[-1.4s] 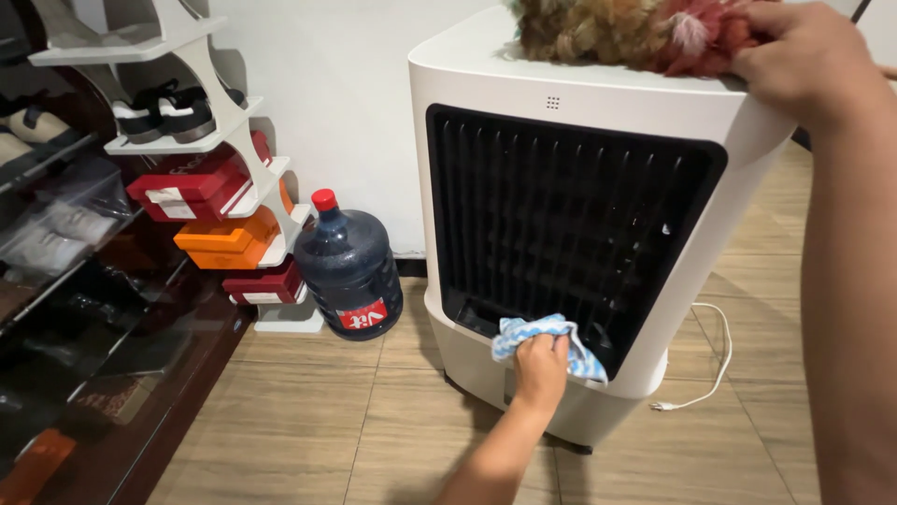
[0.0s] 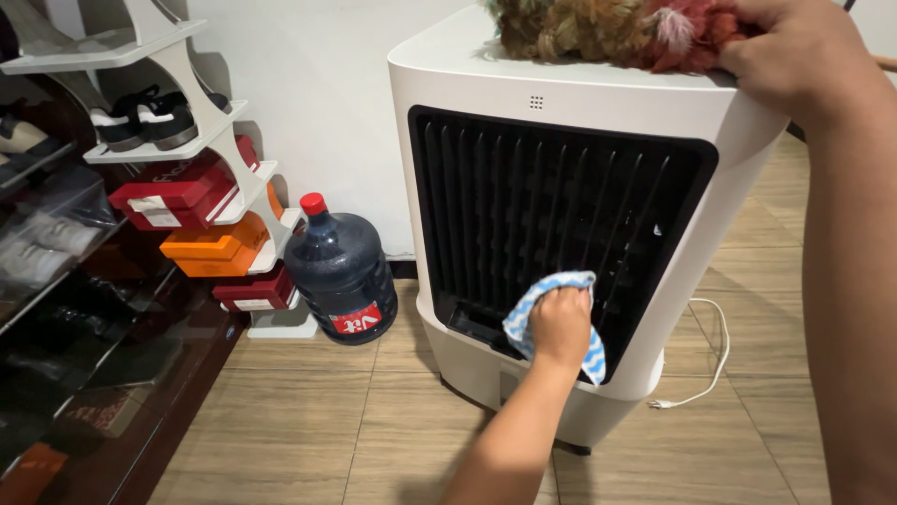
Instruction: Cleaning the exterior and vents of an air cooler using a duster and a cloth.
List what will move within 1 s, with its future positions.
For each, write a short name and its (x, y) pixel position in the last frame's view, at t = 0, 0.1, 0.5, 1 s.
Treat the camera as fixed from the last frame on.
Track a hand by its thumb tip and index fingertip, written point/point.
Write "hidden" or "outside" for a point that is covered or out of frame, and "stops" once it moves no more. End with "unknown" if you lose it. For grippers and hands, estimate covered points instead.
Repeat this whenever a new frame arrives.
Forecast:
blue and white zigzag cloth: (554, 316) (553, 331) (550, 346) (586, 268)
left hand: (586, 289)/(581, 290) (580, 305)/(576, 310) (572, 334)/(566, 341) (616, 250)/(604, 251)

